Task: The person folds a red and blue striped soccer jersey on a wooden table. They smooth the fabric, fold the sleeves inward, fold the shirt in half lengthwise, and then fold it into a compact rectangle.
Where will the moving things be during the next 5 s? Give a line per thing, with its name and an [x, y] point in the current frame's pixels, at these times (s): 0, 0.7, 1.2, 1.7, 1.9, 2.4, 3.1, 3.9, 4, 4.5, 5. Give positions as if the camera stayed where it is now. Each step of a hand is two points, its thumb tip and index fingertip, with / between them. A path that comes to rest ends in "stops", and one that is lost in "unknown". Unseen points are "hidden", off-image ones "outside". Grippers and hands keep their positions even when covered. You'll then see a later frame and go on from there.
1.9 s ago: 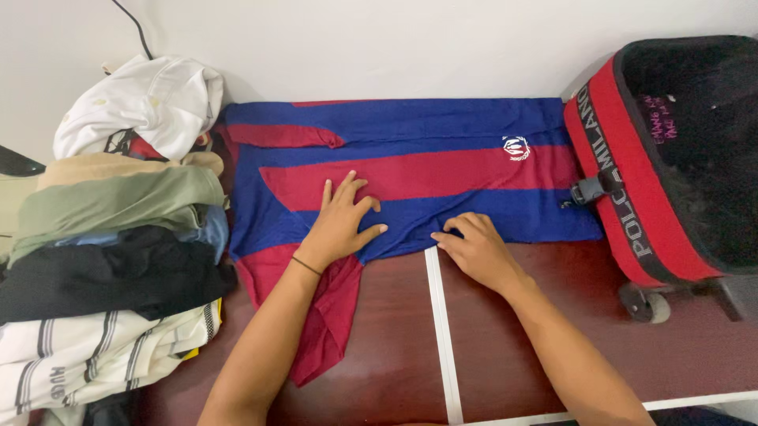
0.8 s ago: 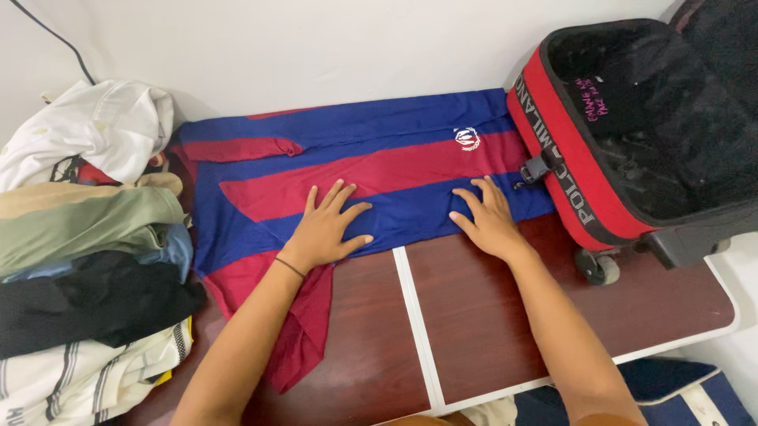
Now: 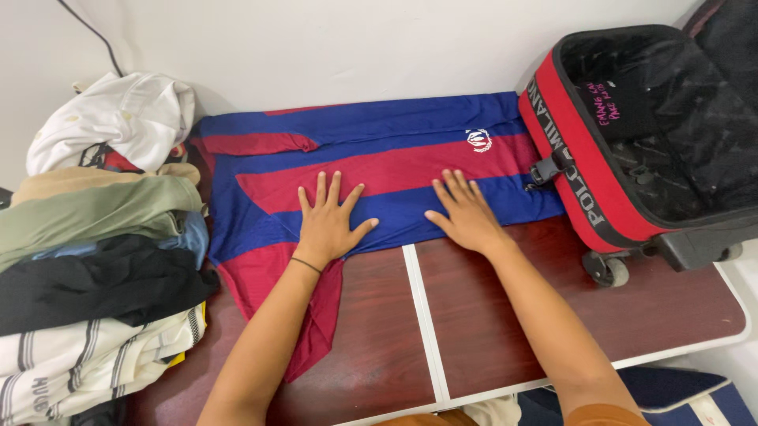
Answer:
left hand: [375, 223]/[360, 185] [369, 213]/[355, 181] [224, 174]/[215, 162] [232, 169]/[227, 170] [224, 157]/[216, 159] [203, 180]/[197, 164] [213, 154]/[194, 147] [235, 186]/[233, 166] [249, 206]/[252, 193] [265, 236]/[266, 229] [248, 244]/[252, 230]
right hand: [430, 214]/[439, 178] [487, 201]/[511, 175] [310, 218]/[306, 192] [255, 198]/[250, 175] [256, 199]/[249, 176] [255, 199]/[248, 176] [252, 181]/[243, 149] [275, 210]/[265, 187] [286, 231]/[274, 214] [330, 303]/[354, 292] [314, 366]/[279, 316]

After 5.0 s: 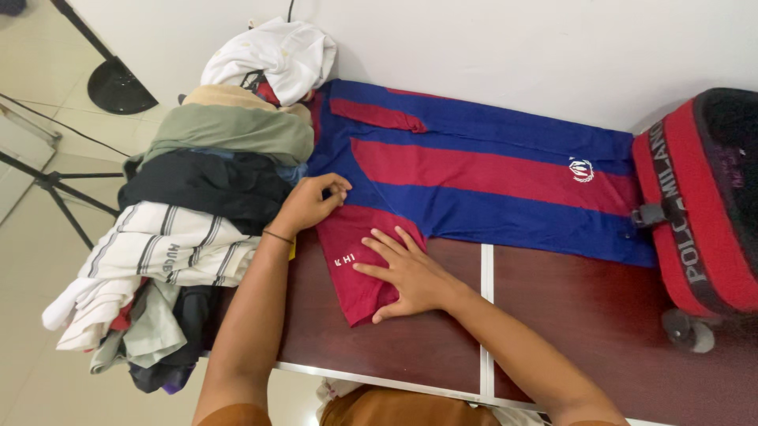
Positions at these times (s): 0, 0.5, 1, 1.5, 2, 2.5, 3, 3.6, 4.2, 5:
left hand: [341, 198]/[347, 187] [338, 183]/[344, 185] [338, 187]/[336, 184] [347, 186]/[341, 187] [341, 187]/[338, 174] [344, 184]/[338, 177] [342, 182]/[337, 175] [354, 194]/[356, 179] [373, 195]/[364, 177] [434, 216]/[423, 177]
right hand: [376, 320]/[356, 267] [412, 213]/[401, 208] [402, 168]/[406, 159] [421, 166]/[418, 164] [413, 166]/[418, 160] [407, 174]/[412, 158] [390, 199]/[387, 176] [376, 198]/[381, 172] [454, 195]/[448, 180] [535, 219]/[552, 194]

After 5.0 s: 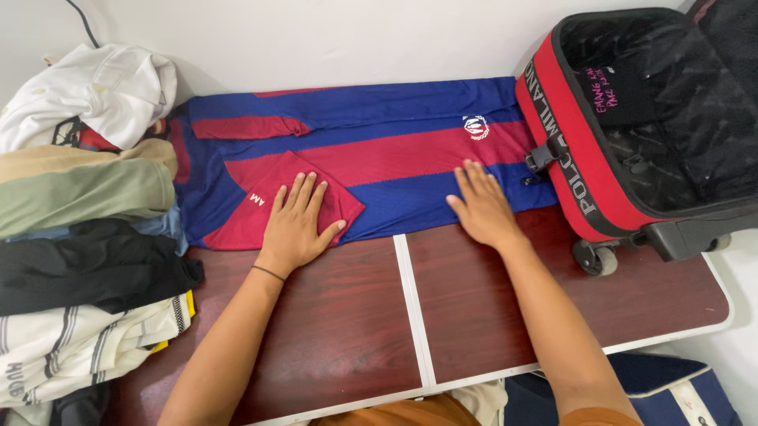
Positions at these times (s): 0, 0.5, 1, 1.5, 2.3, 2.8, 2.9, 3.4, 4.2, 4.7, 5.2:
left hand: [342, 223]/[321, 183] [326, 222]/[309, 179] [295, 209]/[287, 179] [236, 238]/[251, 220] [218, 198]/[222, 195] [210, 183]/[213, 180] [213, 183]/[214, 181] [319, 182]/[304, 165] [311, 183]/[303, 173] [304, 173]/[298, 170] [304, 180]/[294, 170]
right hand: [449, 197]/[461, 166] [475, 199]/[492, 169] [484, 198]/[498, 167] [529, 229]/[516, 202] [520, 194]/[519, 184] [519, 171]/[522, 166] [513, 173]/[520, 169] [475, 175]/[479, 157] [463, 171]/[471, 152] [387, 220]/[387, 208] [440, 171]/[440, 159]

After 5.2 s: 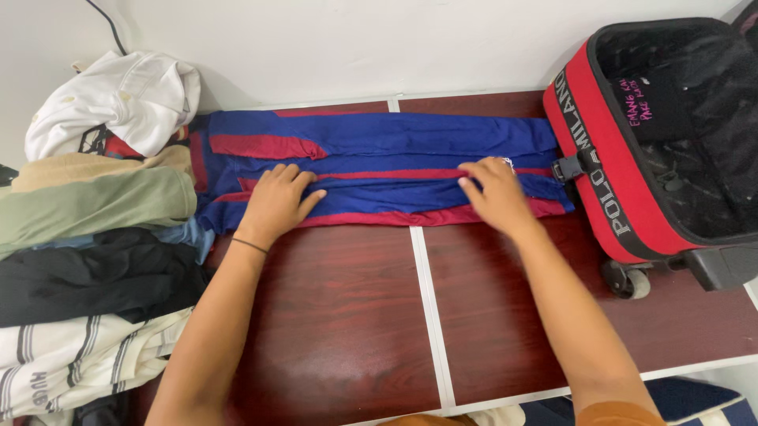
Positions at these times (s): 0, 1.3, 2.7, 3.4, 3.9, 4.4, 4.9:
left hand: [321, 193]/[311, 183] [483, 182]/[479, 170] [497, 170]/[488, 166] [509, 163]/[500, 165] [511, 169]/[505, 164] [466, 171]/[463, 157] [441, 170]/[429, 176]
right hand: [460, 184]/[460, 171] [506, 208]/[513, 197] [511, 217]/[518, 198] [512, 218]/[528, 199] [519, 204]/[524, 195] [516, 211]/[526, 176] [512, 162]/[508, 156]

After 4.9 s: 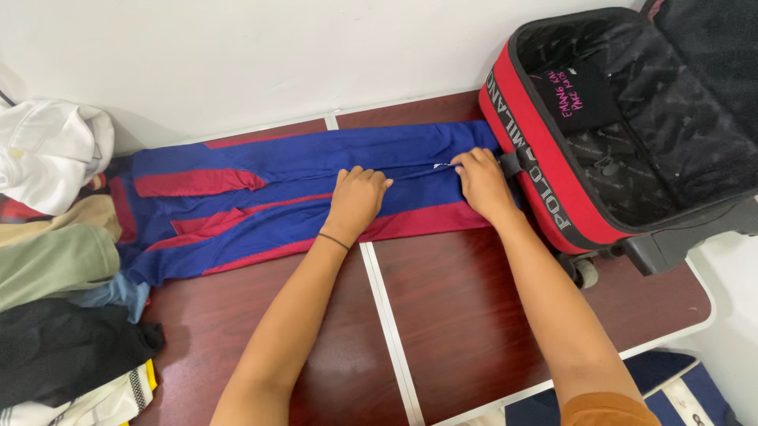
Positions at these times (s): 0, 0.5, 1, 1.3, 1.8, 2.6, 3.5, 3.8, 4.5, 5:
left hand: [390, 183]/[378, 190] [384, 179]/[383, 175] [378, 192]/[365, 191] [375, 184]/[362, 187] [373, 187]/[361, 191] [334, 189]/[327, 192] [287, 207]/[282, 196] [315, 200]/[309, 198] [310, 192]/[301, 187] [307, 232]/[296, 205]
right hand: [459, 168]/[455, 162] [431, 182]/[432, 167] [441, 176]/[445, 173] [439, 172]/[451, 167] [459, 171]/[463, 176] [415, 178]/[421, 172] [344, 212]/[343, 206] [347, 216]/[345, 213] [348, 189]/[349, 184] [337, 223]/[329, 206]

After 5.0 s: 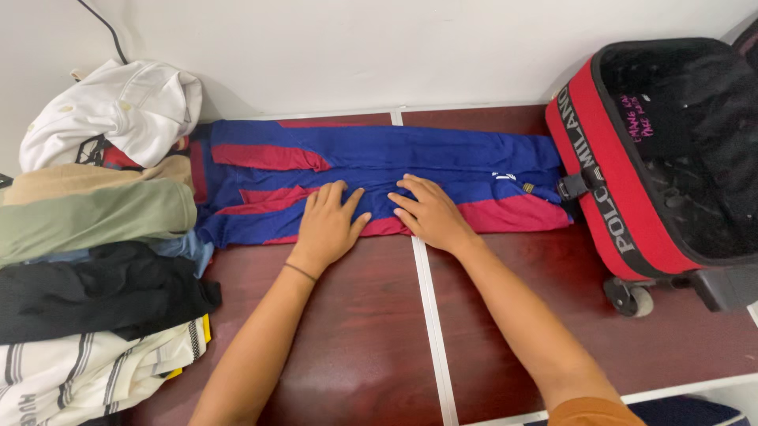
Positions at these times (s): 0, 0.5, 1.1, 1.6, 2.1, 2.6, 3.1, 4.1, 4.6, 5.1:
red and blue striped soccer jersey: [380, 182] [382, 182] [383, 183] [385, 192] stops
left hand: [367, 218]/[360, 191] [283, 218]/[261, 181] [245, 212]/[239, 200] [246, 213]/[241, 207] [234, 200]/[230, 195] [216, 204]/[223, 185] [296, 214]/[289, 189] [369, 231]/[356, 196] [299, 220]/[272, 181] [344, 213]/[321, 174]
right hand: [396, 214]/[391, 197] [486, 208]/[496, 173] [412, 201]/[409, 183] [406, 218]/[404, 191] [401, 214]/[399, 188] [367, 206]/[368, 200] [348, 229]/[339, 211] [397, 236]/[388, 205] [481, 216]/[500, 181] [462, 203]/[473, 165]

